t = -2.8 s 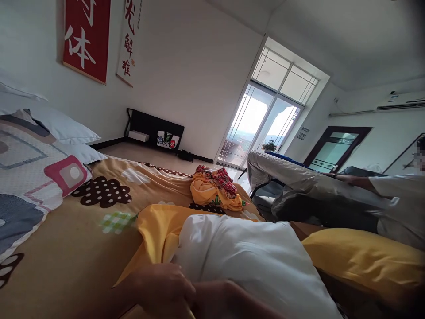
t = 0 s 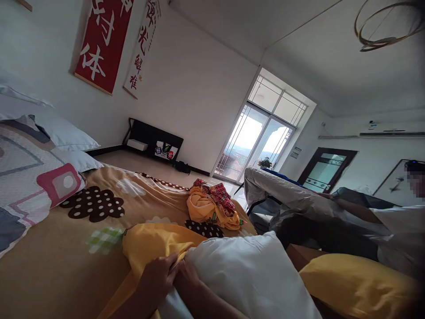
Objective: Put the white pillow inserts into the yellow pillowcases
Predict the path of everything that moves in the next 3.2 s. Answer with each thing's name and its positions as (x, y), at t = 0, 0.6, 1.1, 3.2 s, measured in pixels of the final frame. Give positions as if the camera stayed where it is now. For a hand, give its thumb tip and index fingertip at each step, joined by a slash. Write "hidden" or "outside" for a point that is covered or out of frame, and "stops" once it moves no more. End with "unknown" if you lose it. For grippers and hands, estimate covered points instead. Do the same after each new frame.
white pillow insert: (242, 279) (245, 292) (282, 309) hidden
yellow pillowcase with carrot print: (147, 250) (155, 245) (154, 246) outside
left hand: (178, 262)/(176, 271) (175, 272)/(183, 262) (201, 242)/(201, 240) outside
right hand: (166, 275)/(161, 269) (213, 260)/(214, 240) (205, 309)/(205, 307) unknown

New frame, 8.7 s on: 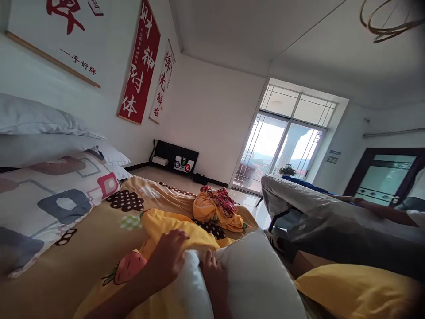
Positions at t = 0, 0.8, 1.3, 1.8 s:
white pillow insert: (242, 279) (250, 284) (257, 288) (258, 282)
yellow pillowcase with carrot print: (149, 248) (156, 252) (160, 254) (184, 257)

